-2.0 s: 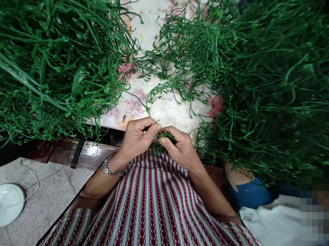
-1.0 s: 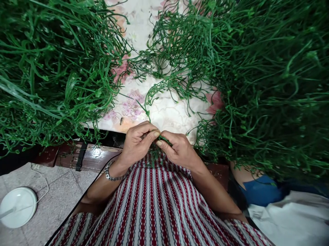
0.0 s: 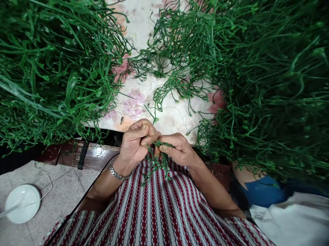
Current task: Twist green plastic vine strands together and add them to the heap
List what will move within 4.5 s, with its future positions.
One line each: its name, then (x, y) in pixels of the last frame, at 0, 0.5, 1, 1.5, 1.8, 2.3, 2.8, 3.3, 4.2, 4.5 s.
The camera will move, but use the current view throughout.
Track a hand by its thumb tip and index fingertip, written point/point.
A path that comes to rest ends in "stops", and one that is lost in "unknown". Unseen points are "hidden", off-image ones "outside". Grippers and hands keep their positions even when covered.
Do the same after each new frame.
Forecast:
branched green vine strand: (154, 130) (154, 129) (156, 124) (153, 123) (153, 122) (153, 129) (150, 127) (149, 118) (159, 121) (164, 123)
small bunch of green vine tips: (166, 145) (167, 145) (169, 140) (168, 136) (164, 137) (170, 138) (171, 136) (179, 128) (169, 135) (169, 138)
left hand: (152, 123)/(150, 135) (153, 118)/(150, 133) (154, 116)/(157, 126) (161, 132)/(159, 124) (158, 131)/(160, 136) (161, 135)/(157, 139) (158, 131)/(158, 138) (158, 123)/(159, 130) (159, 134)/(155, 139) (159, 138)/(151, 144)
right hand: (159, 148)/(158, 155) (161, 148)/(160, 156) (164, 143)/(159, 150) (162, 136)/(162, 143) (160, 136)/(160, 142) (164, 138)/(167, 149) (166, 138)/(165, 148) (175, 128)/(169, 132) (162, 137)/(168, 140) (162, 139)/(169, 144)

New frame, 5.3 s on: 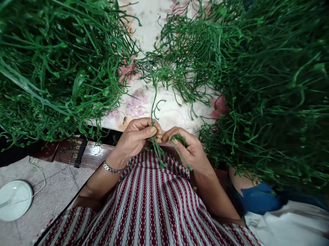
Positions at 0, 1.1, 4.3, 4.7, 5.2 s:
branched green vine strand: (153, 118) (155, 118) (169, 111) (164, 118) (158, 118)
small bunch of green vine tips: (179, 139) (175, 145) hidden hidden hidden
left hand: (158, 127)/(160, 131) (164, 129)/(160, 137) (165, 136)/(166, 140) (159, 161)/(155, 168) (150, 121)/(150, 118)
right hand: (172, 140)/(167, 143) (166, 145)/(173, 151) unknown

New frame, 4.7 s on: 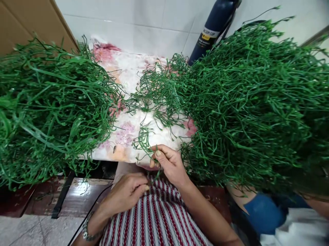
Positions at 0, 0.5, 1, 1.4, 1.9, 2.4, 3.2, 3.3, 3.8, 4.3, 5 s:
branched green vine strand: (145, 143) (141, 144) (141, 150) (147, 158) (150, 164) (148, 166) (147, 171) (147, 168) (132, 161) (145, 165) (146, 164)
left hand: (147, 184)/(144, 193) (135, 147)/(135, 145) (131, 158)/(134, 156) (134, 167)/(138, 162) (148, 165)/(151, 165) (146, 168)/(147, 175) (145, 174)/(146, 178) (146, 171)/(148, 176) (141, 176)/(144, 183) (145, 161)/(147, 161) (144, 164)/(147, 163)
right hand: (154, 151)/(147, 148) (148, 165)/(142, 164) (153, 183)/(146, 176) (161, 162)/(155, 156) (155, 167)/(151, 161) (155, 168)/(154, 170) (168, 167)/(163, 170) (165, 170)/(159, 166) (156, 173)/(155, 179) (158, 164)/(156, 164) (147, 168)/(149, 165)

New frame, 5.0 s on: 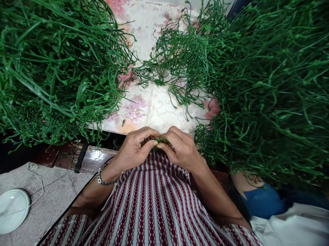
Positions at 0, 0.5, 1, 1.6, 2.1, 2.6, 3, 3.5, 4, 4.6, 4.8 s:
branched green vine strand: (158, 141) (162, 138) (164, 160) (157, 136) (154, 142) (153, 148) (150, 149) (148, 142) (149, 140) (158, 137) (157, 137)
small bunch of green vine tips: (164, 141) (167, 137) (174, 152) (193, 124) (169, 135) (165, 141) (165, 139) (191, 129) (165, 139) (165, 142) (162, 141)
left hand: (156, 141)/(159, 139) (158, 137)/(160, 143) (166, 152)/(154, 154) (161, 122)/(157, 128) (161, 127)/(166, 125) (162, 136)/(163, 132) (155, 129)/(152, 131) (155, 124)/(152, 126) (155, 127)/(157, 123) (152, 139)/(154, 139) (155, 139)/(154, 140)
right hand: (158, 145)/(161, 143) (163, 140)/(161, 138) (169, 155)/(176, 159) (188, 124)/(179, 128) (158, 136)/(161, 138) (157, 142)/(160, 146) (155, 139)/(159, 145) (178, 129)/(173, 131) (156, 141)/(153, 138) (158, 141)/(157, 140) (160, 139)/(159, 139)

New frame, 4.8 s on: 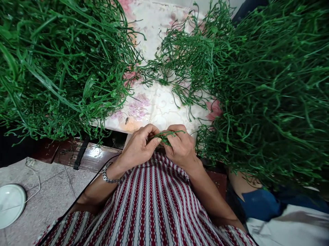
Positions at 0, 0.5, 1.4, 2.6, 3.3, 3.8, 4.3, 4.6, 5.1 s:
branched green vine strand: (161, 136) (165, 137) (165, 158) (162, 129) (161, 123) (152, 117) (154, 110) (154, 111) (158, 112)
small bunch of green vine tips: (166, 140) (169, 142) (173, 159) (216, 146) (161, 140) (148, 165) (163, 133) (165, 135) (162, 141)
left hand: (159, 138)/(159, 138) (163, 141)/(159, 148) (164, 158)/(154, 165) (161, 132)/(159, 138) (159, 127)/(157, 132) (157, 116)/(154, 122) (157, 113)/(154, 120) (157, 114)/(155, 118) (162, 115)/(159, 120)
right hand: (163, 138)/(163, 137) (167, 142)/(158, 134) (169, 155)/(169, 161) (189, 137)/(180, 129) (155, 140)/(157, 143) (151, 153)/(155, 161) (158, 135)/(159, 124) (159, 133)/(158, 133) (158, 141)/(161, 148)

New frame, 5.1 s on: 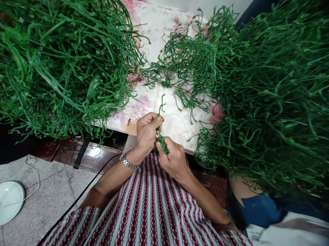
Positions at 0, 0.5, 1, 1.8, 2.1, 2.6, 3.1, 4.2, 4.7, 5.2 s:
branched green vine strand: (160, 115) (154, 111) (146, 105) (166, 102) (162, 105) stops
small bunch of green vine tips: (163, 143) (173, 148) (167, 140) (191, 141) (186, 144) (183, 140) (186, 140) (182, 136) (181, 141) (182, 148)
left hand: (164, 117)/(160, 123) (160, 109)/(158, 115) (154, 106)/(151, 115) (166, 107)/(166, 111) (161, 103)/(162, 90) (182, 139)/(183, 138) (175, 132)/(175, 135) (168, 134)/(174, 136) (178, 139)/(173, 142) (179, 153)/(170, 155)
right hand: (159, 143)/(162, 151) (166, 146)/(163, 144) (159, 141)/(167, 148) (179, 141)/(173, 140) (175, 142)/(173, 136) (172, 141)/(180, 121) (175, 144)/(175, 125) (175, 136)/(171, 127) (176, 139)/(175, 139) (175, 149)/(177, 152)

